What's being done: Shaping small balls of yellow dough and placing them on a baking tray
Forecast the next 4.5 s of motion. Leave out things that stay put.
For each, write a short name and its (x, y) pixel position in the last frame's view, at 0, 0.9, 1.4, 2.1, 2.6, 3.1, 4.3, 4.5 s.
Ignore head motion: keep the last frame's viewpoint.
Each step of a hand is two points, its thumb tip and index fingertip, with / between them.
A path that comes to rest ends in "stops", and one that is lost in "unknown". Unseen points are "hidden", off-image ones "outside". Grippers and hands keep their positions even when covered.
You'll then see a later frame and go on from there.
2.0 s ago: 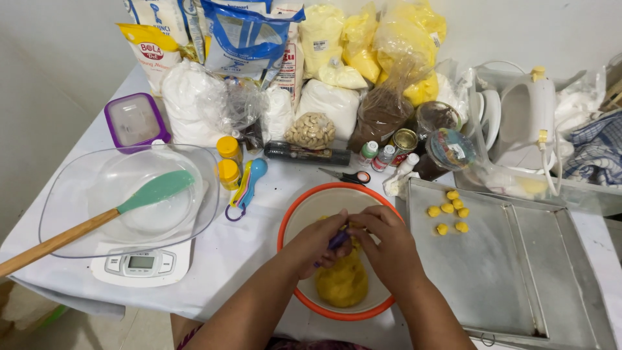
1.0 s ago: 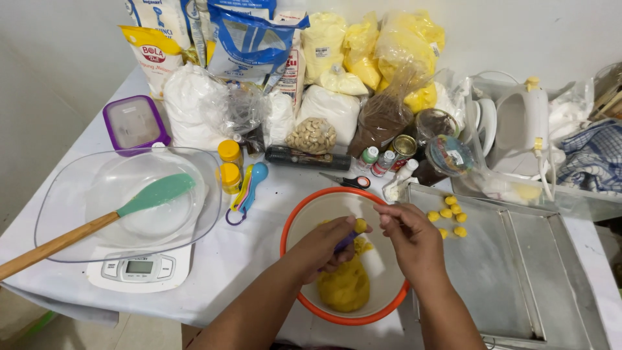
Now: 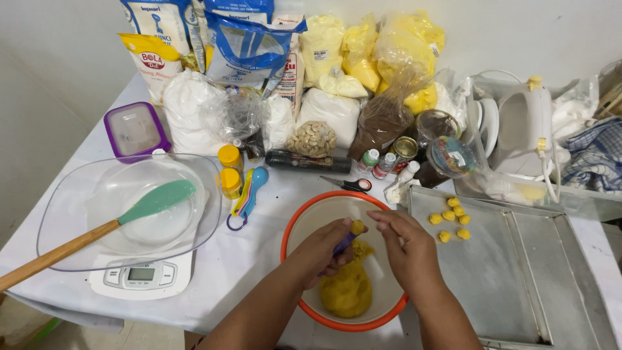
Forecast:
purple measuring spoon: (345, 242) (346, 249) (347, 244) (346, 233) (341, 228) (341, 228) (342, 240) (341, 242)
small yellow dough ball: (358, 227) hidden hidden (433, 203) (439, 205) (445, 208) stops
left hand: (349, 217)/(363, 233) (353, 216)/(359, 244) (352, 217)/(360, 241) (343, 213)/(364, 226) (338, 209)/(356, 218) (340, 210)/(358, 218) (345, 215)/(355, 225) (345, 216)/(357, 227)
right hand: (382, 227)/(368, 214) (355, 237)/(353, 226) (363, 235)/(356, 223) (435, 202)/(428, 196) (429, 202)/(427, 194) (363, 259)/(364, 250) (363, 224)/(358, 215) (357, 230)/(350, 226)

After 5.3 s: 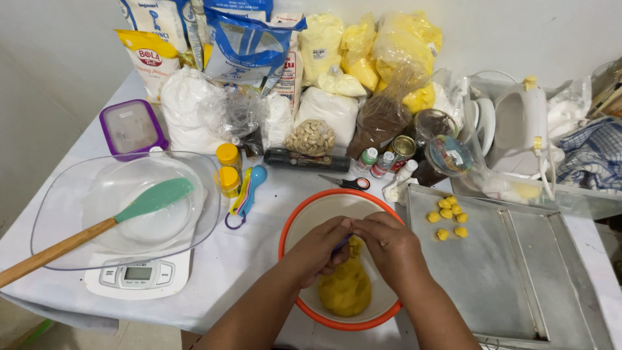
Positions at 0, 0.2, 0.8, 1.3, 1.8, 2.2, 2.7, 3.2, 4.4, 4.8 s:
small yellow dough ball: (356, 221) (356, 222) hidden hidden (359, 223) (359, 222) (360, 226) (362, 230) stops
left hand: (348, 218)/(358, 231) (348, 213)/(361, 222) (355, 217)/(360, 232) (350, 211)/(358, 237) (353, 217)/(363, 230) (352, 217)/(362, 230) (353, 213)/(365, 234) (357, 222)/(365, 240) (356, 216)/(368, 241) (353, 214)/(362, 241)
right hand: (360, 231)/(353, 220) (376, 219)/(370, 216) (362, 228)/(359, 226) (360, 231)/(354, 219) (365, 230)/(365, 220) (371, 226)/(366, 216) (360, 231)/(354, 222) (367, 236)/(361, 228) (361, 235)/(358, 225) (359, 236)/(355, 222)

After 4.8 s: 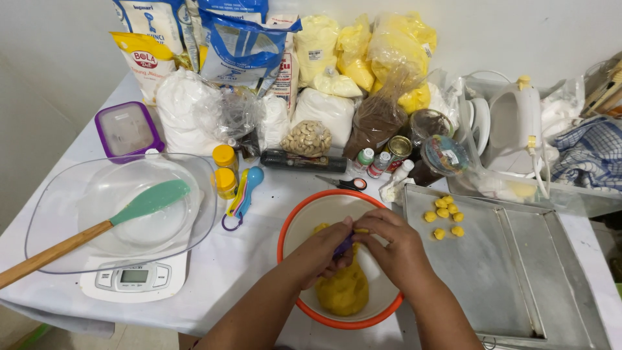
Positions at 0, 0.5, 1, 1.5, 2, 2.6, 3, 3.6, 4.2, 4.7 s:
purple measuring spoon: (343, 246) (345, 242) (345, 234) (336, 224) (324, 214) (321, 210) (322, 193) (314, 210) (314, 193) (312, 215)
small yellow dough ball: (361, 230) (395, 216) (426, 204) (433, 202) stops
left hand: (350, 215)/(359, 242) (349, 214)/(356, 240) (342, 211)/(362, 229) (332, 205)/(350, 217) (321, 201)/(311, 189) (319, 197)/(321, 195) (318, 182)/(321, 182) (314, 196)/(315, 189) (313, 186)/(312, 179) (312, 206)/(310, 199)
right hand: (355, 237)/(351, 223) (363, 233)/(354, 223) (426, 205)/(425, 197) (362, 249)/(353, 240) (356, 249)/(352, 242) (358, 251)/(353, 243) (356, 233)/(350, 225) (350, 254)/(343, 249) (349, 242)/(342, 233) (344, 269)/(340, 262)

